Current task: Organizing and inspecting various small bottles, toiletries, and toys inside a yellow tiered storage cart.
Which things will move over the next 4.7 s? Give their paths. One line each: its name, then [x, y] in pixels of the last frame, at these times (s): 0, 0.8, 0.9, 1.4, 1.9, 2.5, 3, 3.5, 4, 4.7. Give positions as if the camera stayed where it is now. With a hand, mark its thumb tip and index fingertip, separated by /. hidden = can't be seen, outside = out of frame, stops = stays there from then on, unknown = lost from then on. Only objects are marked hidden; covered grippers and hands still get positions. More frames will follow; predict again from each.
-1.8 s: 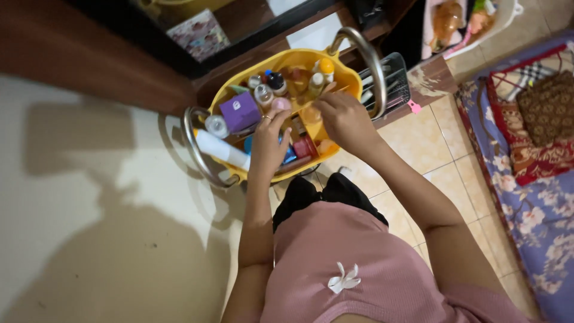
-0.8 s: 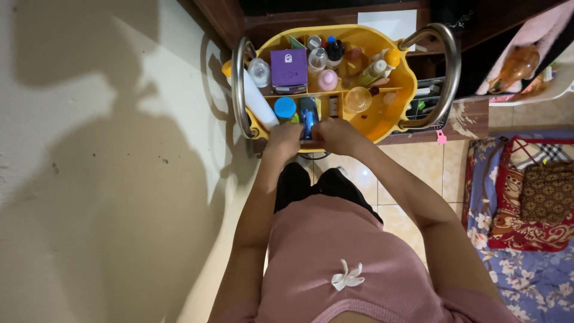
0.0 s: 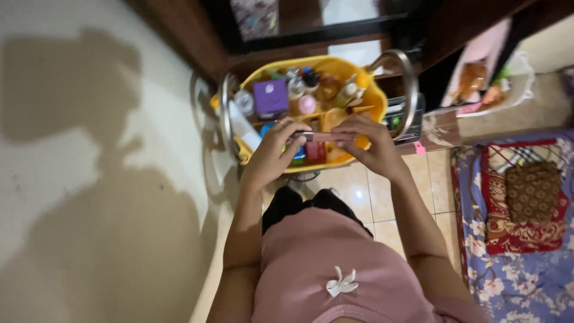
pink lip gloss tube with silver cap: [323, 136] [443, 176] [448, 186] [496, 211] [477, 185] [464, 184] [431, 164] [377, 133] [378, 134] [384, 134]
left hand: [303, 139]/[307, 133] [461, 163]/[472, 147] [472, 173]/[484, 158] [506, 229]/[514, 212] [519, 222]/[523, 201] [490, 193]/[488, 185] [401, 161]/[404, 151] [358, 167]/[360, 153] [348, 169]/[349, 156] [337, 166]/[341, 154]
right hand: [339, 148]/[335, 132] [473, 201]/[499, 199] [477, 214]/[501, 212] [556, 218]/[568, 207] [515, 209]/[517, 194] [493, 195]/[494, 183] [455, 178]/[462, 162] [396, 149]/[392, 135] [394, 143]/[389, 132] [399, 157]/[398, 138]

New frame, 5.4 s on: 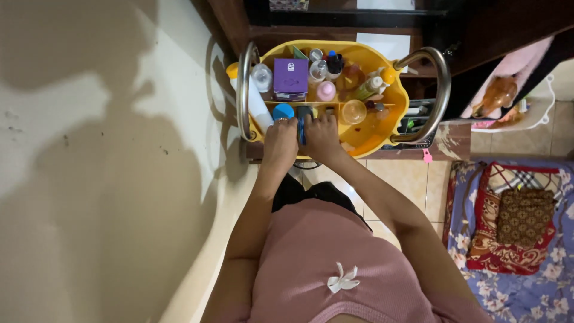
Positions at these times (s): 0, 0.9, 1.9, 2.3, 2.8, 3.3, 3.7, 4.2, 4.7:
blue and beige cosmetic tube: [303, 125] [298, 121] [380, 125] [440, 146] [482, 180] [499, 182] [538, 168] outside outside
left hand: [290, 132]/[294, 127] [294, 131]/[296, 122] [364, 145]/[374, 110] [433, 165]/[449, 140] [466, 170]/[464, 167] [510, 202]/[522, 182] [558, 178]/[563, 160] outside outside
right hand: [297, 142]/[308, 126] [298, 133]/[305, 127] [405, 129]/[406, 109] [477, 151]/[484, 142] [531, 190]/[538, 183] [530, 189]/[538, 180] [542, 187]/[542, 180] outside outside

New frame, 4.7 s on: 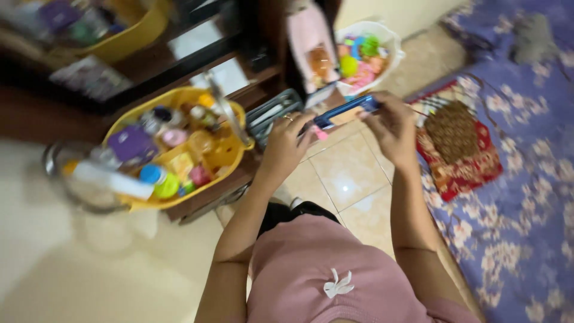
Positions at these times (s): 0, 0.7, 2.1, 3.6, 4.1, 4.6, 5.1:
blue and beige cosmetic tube: [345, 111] [222, 144] [228, 139] [242, 130] stops
small red-pink jar: [199, 176] [199, 176] [199, 176] [219, 180] [233, 166] [307, 157] [348, 157]
left hand: [313, 132]/[313, 117] [184, 167]/[174, 150] [183, 175]/[184, 157] [172, 192]/[178, 188] [186, 198]/[172, 165] [293, 179]/[286, 141] [350, 170]/[354, 143]
right hand: [359, 116]/[365, 102] [205, 154]/[192, 142] [216, 144]/[211, 139] [196, 186]/[191, 177] [200, 193]/[191, 156] [289, 179]/[304, 144] [346, 176]/[356, 151]

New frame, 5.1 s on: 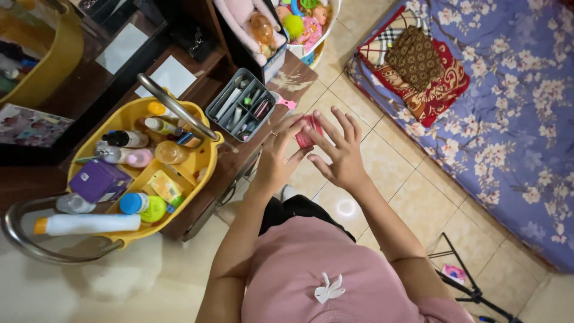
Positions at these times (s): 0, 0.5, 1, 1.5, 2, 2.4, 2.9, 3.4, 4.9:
small red-pink jar: [309, 131] [315, 113] [323, 107] [325, 102] [324, 104] [304, 118] [237, 147] [198, 171] [204, 169]
left hand: [309, 148]/[302, 121] [314, 129]/[312, 108] [312, 119]/[311, 78] [323, 115]/[323, 86] [328, 133]/[333, 101] [305, 135]/[307, 97] [229, 168]/[212, 149] [164, 197]/[156, 175] [151, 205]/[153, 184]
right hand: [307, 155]/[308, 127] [324, 124]/[321, 99] [320, 120]/[330, 89] [323, 115]/[328, 83] [324, 117]/[325, 84] [307, 133]/[300, 100] [242, 167]/[218, 138] [190, 189]/[177, 164] [194, 188]/[185, 159]

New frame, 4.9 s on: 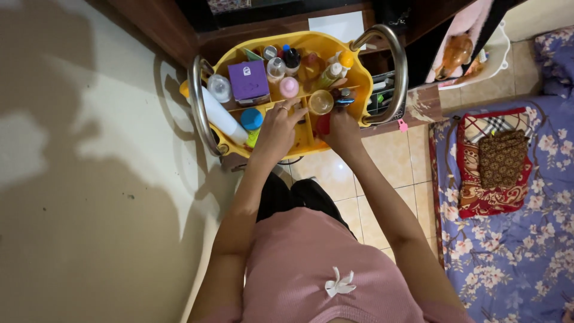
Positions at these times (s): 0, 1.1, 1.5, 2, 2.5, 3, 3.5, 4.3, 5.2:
white jar with blue lid: [251, 118] [251, 117] [255, 117] [367, 143] [480, 195] [472, 172] [478, 149] [486, 128] [364, 153]
left hand: [288, 126]/[305, 110] [244, 143]/[238, 116] [245, 138]/[238, 114] [378, 171]/[396, 130] [512, 223]/[555, 199] [495, 187]/[532, 168] [508, 168]/[521, 136] [509, 141]/[517, 108] [330, 153]/[326, 143]
right hand: [315, 135]/[329, 105] [247, 128]/[251, 111] [250, 131]/[252, 107] [366, 166]/[401, 139] [534, 226]/[550, 205] [502, 199]/[512, 182] [506, 168]/[542, 147] [521, 143]/[556, 114] [389, 177]/[381, 150]

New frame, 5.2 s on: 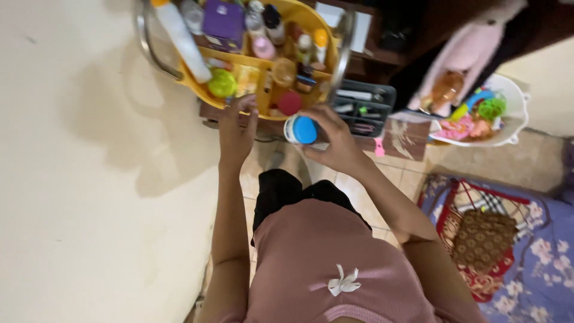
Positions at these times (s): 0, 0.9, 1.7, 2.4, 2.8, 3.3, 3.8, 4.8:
white jar with blue lid: [301, 130] [287, 87] [282, 89] [301, 80] stops
yellow tube with green cap: [247, 83] [247, 83] [250, 85] [252, 87] [248, 90] [258, 83] [271, 87] [180, 139]
left hand: [258, 110]/[257, 98] [250, 99]/[251, 75] [246, 102]/[246, 78] [197, 92]/[202, 78] [196, 96]/[202, 81] [218, 110]/[206, 90] [248, 132]/[242, 113] [138, 189]/[127, 173]
right hand: [304, 149]/[299, 116] [263, 94]/[261, 60] [260, 96]/[255, 59] [232, 98]/[220, 90] [231, 105]/[217, 95] [237, 119]/[218, 102] [259, 134]/[234, 117] [182, 180]/[145, 168]

